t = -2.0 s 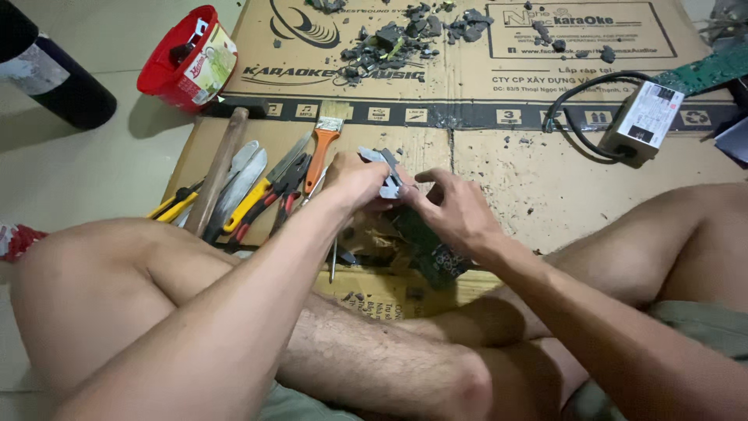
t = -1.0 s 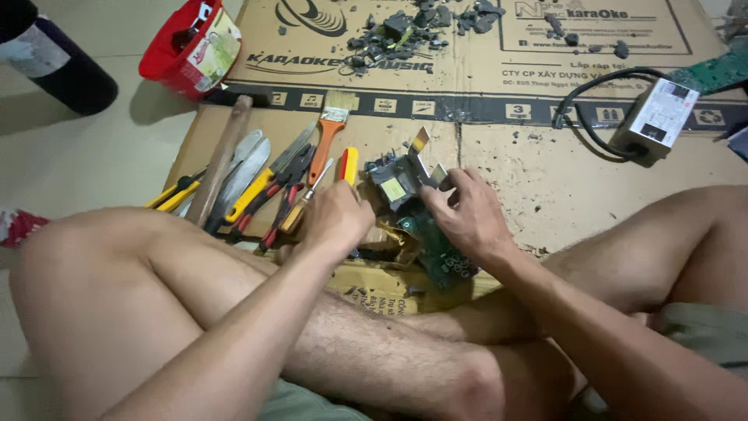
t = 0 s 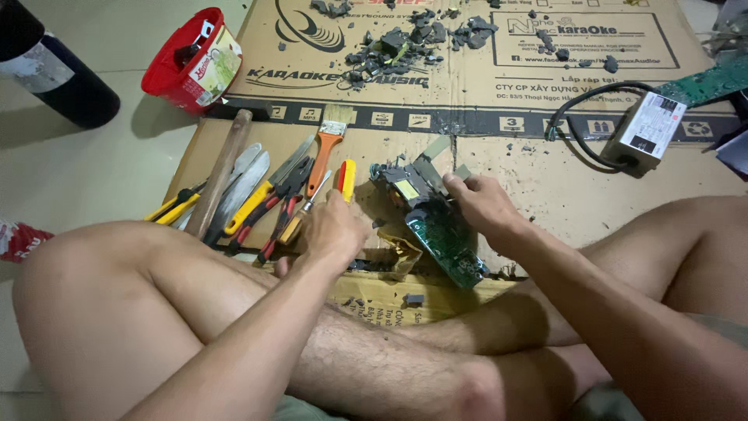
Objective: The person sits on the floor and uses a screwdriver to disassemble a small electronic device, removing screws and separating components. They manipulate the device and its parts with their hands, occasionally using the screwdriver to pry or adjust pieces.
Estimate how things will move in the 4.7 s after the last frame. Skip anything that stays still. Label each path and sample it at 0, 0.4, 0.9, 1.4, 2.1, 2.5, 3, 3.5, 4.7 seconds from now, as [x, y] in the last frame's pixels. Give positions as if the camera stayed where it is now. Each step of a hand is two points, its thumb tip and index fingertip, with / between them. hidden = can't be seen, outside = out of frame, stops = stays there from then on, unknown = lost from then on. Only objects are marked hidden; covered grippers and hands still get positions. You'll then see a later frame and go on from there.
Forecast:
green circuit board with transformer and metal heat sink: [430, 219] [424, 225] [423, 224] [420, 214] [431, 202] [430, 202] [423, 215] [426, 213] [415, 199]
yellow and red screwdriver: [347, 185] [347, 199] [341, 158] [347, 159] [355, 157] stops
small flat-blade prying screwdriver: [304, 208] [304, 208] hidden hidden [320, 196] [322, 207] hidden hidden [375, 228]
left hand: [357, 227]/[342, 210] [352, 230]/[337, 224] [339, 191]/[333, 176] [333, 198]/[332, 193] [307, 225]/[306, 216] [314, 217]/[304, 215] [402, 225]/[394, 231] [408, 212]/[404, 216] [377, 230]/[387, 219]
right hand: [443, 182]/[451, 197] [441, 226]/[450, 216] [450, 225]/[448, 223] [425, 266]/[451, 203] [454, 236]/[470, 192] [447, 238]/[467, 201] [428, 258]/[462, 217] [428, 257]/[460, 216] [393, 216]/[413, 228]

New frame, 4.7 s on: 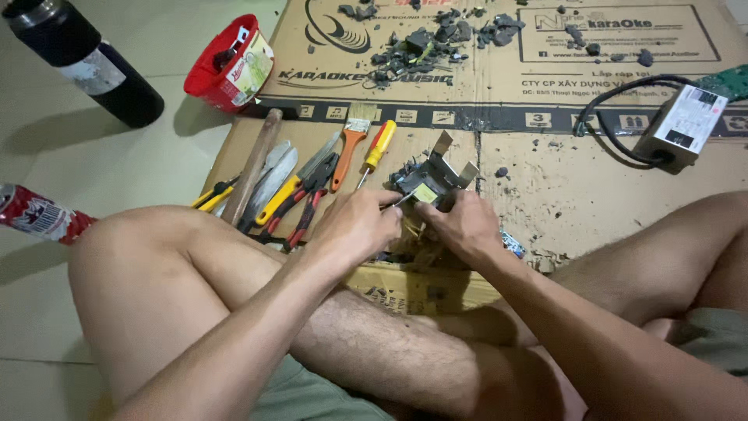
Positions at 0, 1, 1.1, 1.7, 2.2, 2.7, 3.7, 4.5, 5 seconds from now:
green circuit board with transformer and metal heat sink: [437, 193] [457, 191] [455, 191] [448, 190] [444, 193] [450, 194] [452, 195] [456, 195] [458, 214]
small flat-blade prying screwdriver: [396, 203] hidden hidden [425, 202] [421, 205] hidden hidden [434, 184] [428, 213]
left hand: [399, 218]/[409, 209] [436, 208]/[427, 209] [438, 207]/[426, 203] [412, 205]/[411, 209] [414, 203]/[418, 204] [446, 219]/[434, 210] [434, 218]/[421, 208] [434, 206]/[436, 202] [419, 234]/[417, 242]
right hand: [415, 209]/[435, 222] [434, 215]/[437, 219] [435, 211]/[438, 215] [431, 215]/[434, 223] [431, 213]/[439, 220] [431, 213]/[442, 221] [423, 208]/[437, 228] [453, 218]/[464, 228] [528, 182]/[524, 192]

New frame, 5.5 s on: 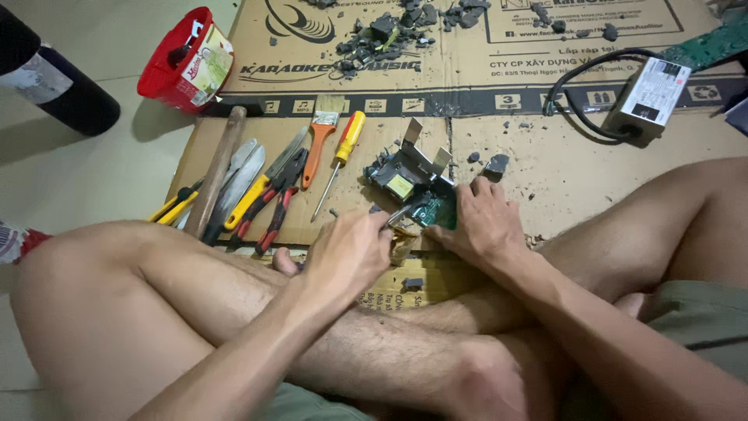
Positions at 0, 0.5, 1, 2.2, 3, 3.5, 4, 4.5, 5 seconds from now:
green circuit board with transformer and metal heat sink: [425, 199] [426, 199] [425, 197] [414, 194] [409, 192] [425, 204] [429, 198] [423, 197] [423, 193]
small flat-blade prying screwdriver: [396, 216] [406, 217] [403, 215] [395, 222] [397, 223] [400, 224] [415, 189] [427, 161] [399, 176]
curved gray potting strip: hidden hidden hidden hidden hidden [526, 166] [546, 151] stops
left hand: [382, 243]/[392, 235] [397, 239]/[408, 239] [409, 246]/[410, 216] [383, 237]/[389, 228] [384, 241]/[394, 236] [397, 250]/[397, 239] [403, 193]/[404, 199] [408, 159]/[402, 169] [388, 171]/[385, 174]
right hand: [435, 228]/[460, 195] [421, 231]/[461, 201] [426, 232]/[463, 200] [434, 207]/[435, 198] [438, 201]/[438, 201] [517, 174]/[531, 186] [436, 238]/[461, 198] [430, 238]/[457, 203] [426, 241]/[455, 201]

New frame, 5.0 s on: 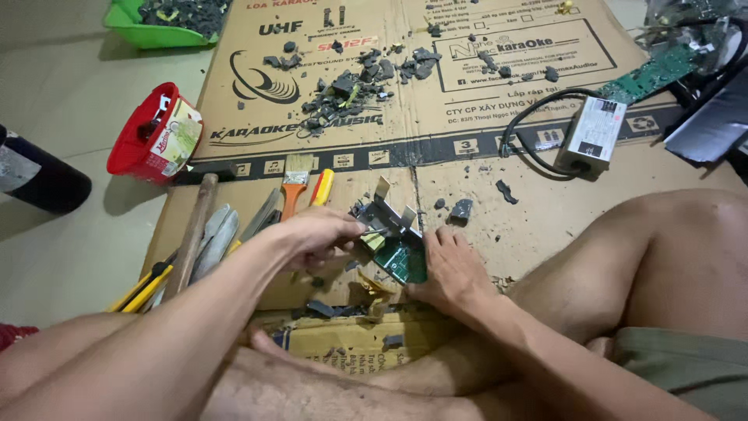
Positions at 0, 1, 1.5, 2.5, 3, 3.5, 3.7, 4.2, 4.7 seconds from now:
green circuit board with transformer and metal heat sink: [395, 246] [395, 244] [388, 262] [384, 249] [383, 252] [387, 250] [378, 250] [381, 251] [370, 242]
small flat-blade prying screwdriver: [369, 233] [380, 221] [368, 245] [372, 227] [360, 238] [363, 234] [364, 233] [355, 233] [359, 241]
left hand: [357, 231]/[356, 231] [368, 221]/[364, 234] [362, 270]/[362, 272] [354, 244]/[354, 241] [342, 237]/[346, 228] [367, 250]/[368, 236] [361, 237]/[360, 230] [347, 226]/[349, 222] [404, 267]/[400, 270]
right hand: [404, 290]/[428, 247] [406, 293]/[429, 251] [407, 297]/[422, 254] [397, 276]/[410, 236] [398, 277]/[410, 238] [399, 277]/[410, 236] [403, 277]/[413, 237] [399, 278]/[409, 237] [411, 265]/[415, 236]

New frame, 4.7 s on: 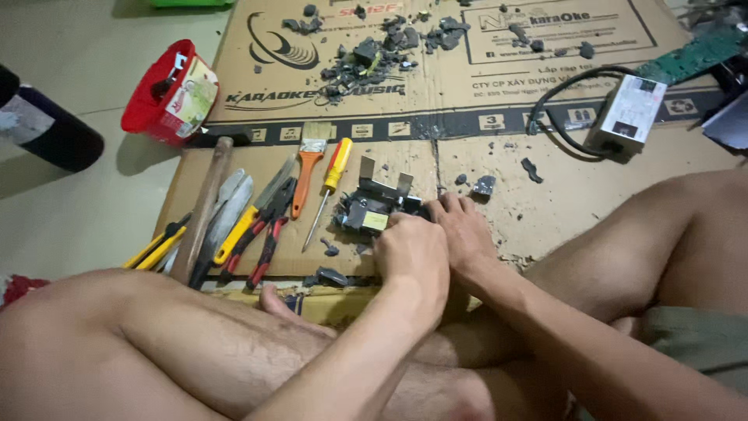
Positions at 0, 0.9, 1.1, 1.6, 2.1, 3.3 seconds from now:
green circuit board with transformer and metal heat sink: [386, 213] [398, 221] [389, 218] [383, 218] [393, 222] [368, 211]
small flat-blade prying screwdriver: [377, 209] [385, 226] [366, 240] [361, 248] [363, 246] hidden
small gray potting fragment: hidden hidden hidden hidden [421, 211] [456, 107]
left hand: [421, 238]/[417, 242] [381, 272]/[381, 233] [358, 268]/[365, 247] [359, 260]/[367, 245] [361, 260]/[365, 245] [420, 228]/[428, 238]
right hand: [426, 240]/[431, 211] [414, 251]/[430, 199] [405, 232]/[399, 203] [408, 237]/[400, 216] [415, 232]/[418, 213] [427, 248]/[433, 222]

